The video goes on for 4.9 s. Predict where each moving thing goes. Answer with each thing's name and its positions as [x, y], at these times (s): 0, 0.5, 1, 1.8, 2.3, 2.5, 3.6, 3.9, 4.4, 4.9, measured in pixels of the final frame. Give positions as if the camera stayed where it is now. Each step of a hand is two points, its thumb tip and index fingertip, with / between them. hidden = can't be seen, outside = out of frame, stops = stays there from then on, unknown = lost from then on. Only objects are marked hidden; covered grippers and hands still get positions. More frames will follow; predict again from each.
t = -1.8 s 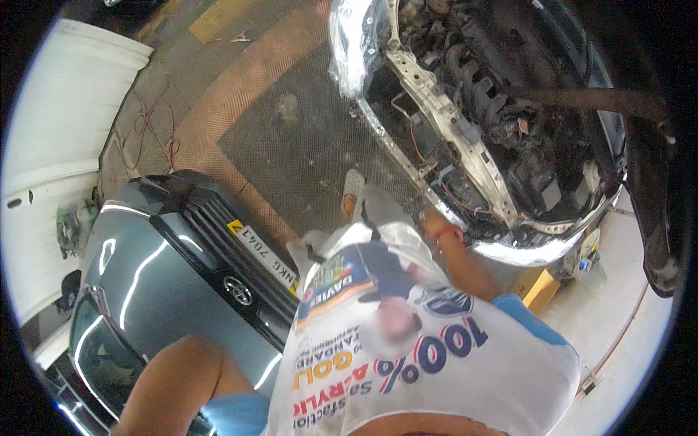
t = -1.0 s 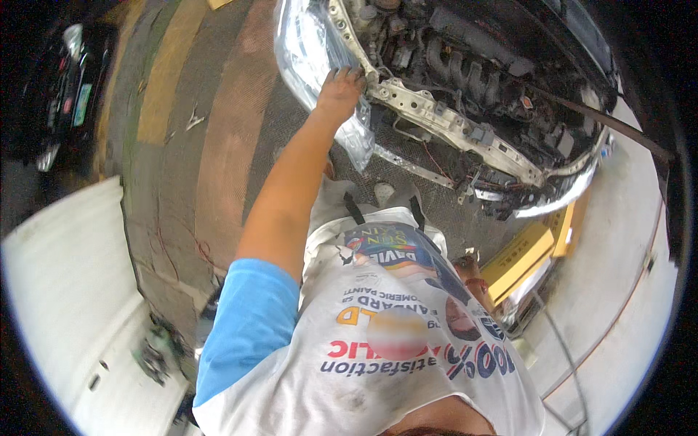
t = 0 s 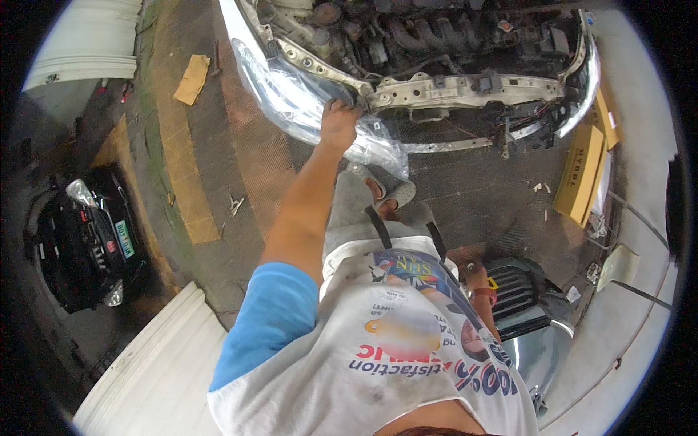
plastic-wrapped headlight: [318, 114] [316, 110] [316, 113] [323, 117] [327, 118] [329, 118] [328, 113] [330, 116] [335, 131] [329, 130]
chrome ratchet wrench: [464, 278] [462, 252] [409, 229] [411, 158] [405, 142] [403, 137] [404, 135] [405, 139] [403, 176] [402, 168]
left hand: [355, 122]/[358, 111] [360, 125]/[364, 119] [311, 90]/[312, 72] [344, 127]/[351, 121] [357, 125]/[354, 120] [352, 128]/[348, 120] [355, 124]/[352, 104] [361, 123]/[360, 99] [362, 132]/[369, 120] [364, 126]/[368, 95]
right hand: [460, 265]/[470, 259] [455, 246]/[461, 241] [407, 214]/[411, 219] [393, 151]/[407, 148] [388, 136]/[403, 133] [388, 134]/[398, 132] [388, 130]/[398, 130] [391, 133]/[398, 135] [400, 167]/[398, 170] [397, 159]/[396, 161]

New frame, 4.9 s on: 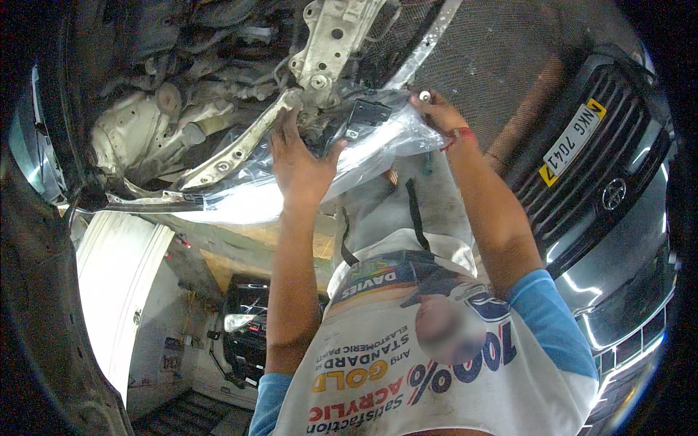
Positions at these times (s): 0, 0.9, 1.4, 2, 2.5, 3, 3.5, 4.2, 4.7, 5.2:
plastic-wrapped headlight: [322, 161] [315, 163] [312, 159] [315, 154] [286, 178] [286, 178] [286, 178] [283, 168] [284, 158] [280, 160]
chrome ratchet wrench: [425, 98] [432, 98] [431, 95] [429, 92] outside [72, 39] [398, 234] [434, 258] hidden hidden
left hand: [341, 141]/[301, 110] [333, 167]/[332, 157] [339, 165]/[334, 151] [351, 174]/[327, 150] [343, 206]/[316, 190] [307, 239]/[290, 233] [307, 238]/[300, 228] [313, 165]/[303, 140] [327, 173]/[331, 137] [335, 176]/[338, 139]
right hand: [411, 99]/[412, 93] [414, 98]/[418, 97] [412, 94]/[416, 90] [409, 94]/[418, 88] outside [34, 129]/[92, 19] [441, 253]/[452, 248] [427, 261]/[432, 256] [373, 269]/[378, 267] [391, 270]/[396, 266]

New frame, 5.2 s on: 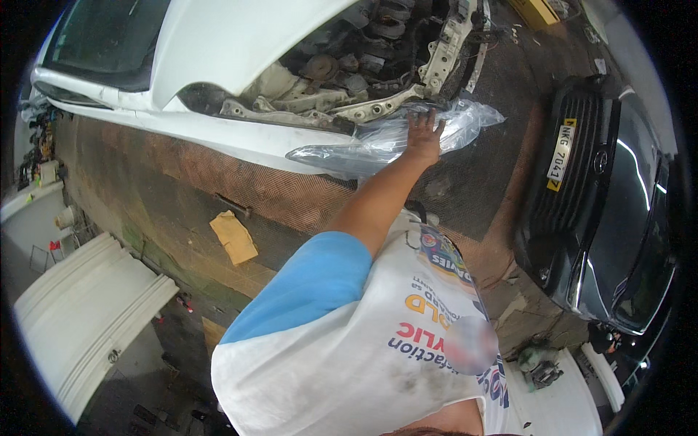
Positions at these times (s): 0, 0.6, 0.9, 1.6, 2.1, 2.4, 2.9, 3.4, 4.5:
plastic-wrapped headlight: [395, 140] [400, 137] [401, 136] [420, 138] [435, 126] [427, 143] [422, 147] [409, 158] [408, 157]
chrome ratchet wrench: hidden hidden hidden [535, 202] [471, 94] stops
left hand: [439, 149]/[442, 120] [437, 147]/[437, 116] [435, 141]/[424, 110] [442, 127]/[430, 114] [458, 130]/[440, 129] [441, 164]/[439, 154] [446, 150]/[444, 139] [446, 157]/[442, 140] [443, 175]/[436, 172]
right hand: [462, 276]/[464, 276] [473, 276]/[474, 275] [481, 285]/[483, 284] [528, 198]/[528, 199] [469, 103]/[462, 91] [466, 105]/[457, 98] [469, 107]/[465, 103] stops

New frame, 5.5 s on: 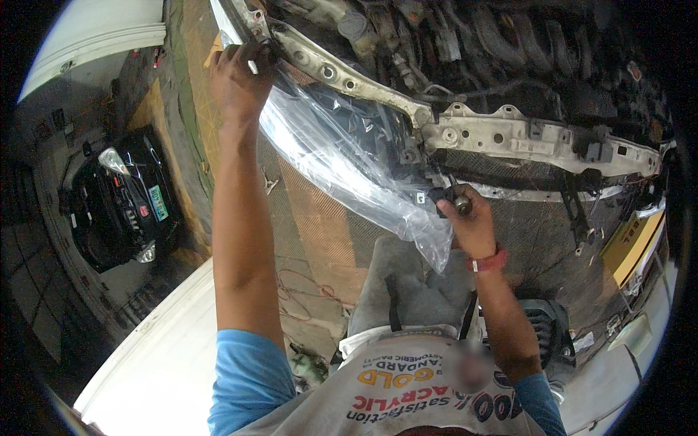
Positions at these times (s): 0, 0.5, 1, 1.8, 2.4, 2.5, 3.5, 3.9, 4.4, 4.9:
plastic-wrapped headlight: [338, 150] [336, 147] [341, 149] [349, 153] [330, 139] [339, 147] [416, 197] stops
chrome ratchet wrench: [461, 204] [464, 199] [465, 199] [468, 196] [469, 198] [476, 198] [510, 298] [485, 328] [560, 317] [652, 289]
left hand: [261, 52]/[260, 45] [264, 51]/[258, 36] [260, 51]/[257, 35] [265, 42]/[254, 33] [307, 181]/[313, 174] [363, 211]/[363, 204] [482, 267]/[482, 256] [519, 314]/[519, 303] [592, 328]/[592, 320] [639, 288]/[637, 283]
right hand: [440, 204]/[449, 196] [442, 201]/[452, 193] [444, 201]/[453, 195] [444, 195]/[453, 190] [446, 198]/[456, 187] [455, 201]/[464, 189] [493, 295]/[505, 290] [474, 327]/[478, 323] [545, 313]/[548, 309] [637, 289]/[632, 287]

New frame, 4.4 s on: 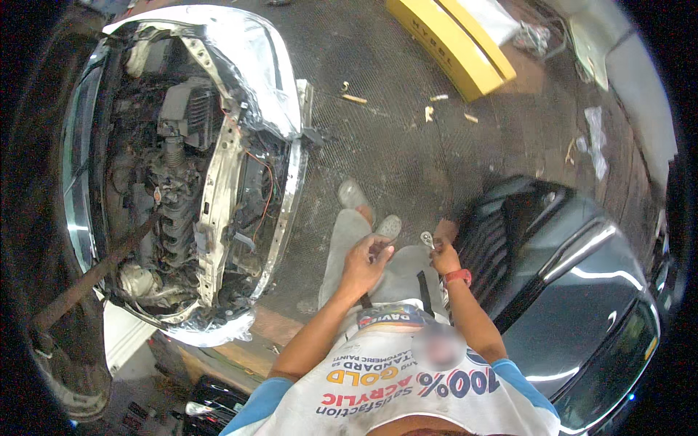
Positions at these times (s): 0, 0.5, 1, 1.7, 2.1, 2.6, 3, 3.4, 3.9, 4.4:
chrome ratchet wrench: [430, 244] [408, 79] outside outside outside outside hidden hidden hidden outside
black cordless impact driver: hidden outside outside outside outside outside outside [286, 4] [287, 4] outside
left hand: [390, 248]/[386, 242] [407, 114]/[403, 116] [368, 44]/[358, 51] outside outside outside outside/[294, 4] [291, 7]/[291, 17] [291, 2]/[287, 17] outside
right hand: [431, 251]/[436, 241] [413, 114]/[415, 121] [387, 3]/[395, 8] outside outside outside unknown

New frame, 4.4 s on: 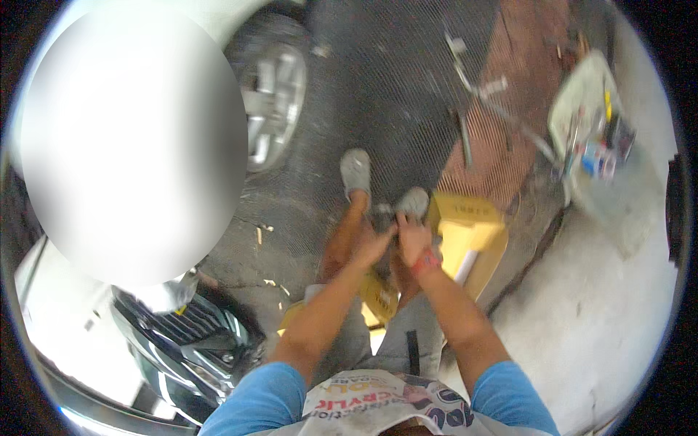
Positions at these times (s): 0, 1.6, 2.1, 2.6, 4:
black cordless impact driver: [387, 221] [162, 310] [110, 274] [80, 242] [75, 209]
right hand: [399, 235]/[403, 213] [165, 324]/[163, 308] [115, 288]/[111, 275] [79, 250]/[80, 242] [74, 220]/[76, 208]

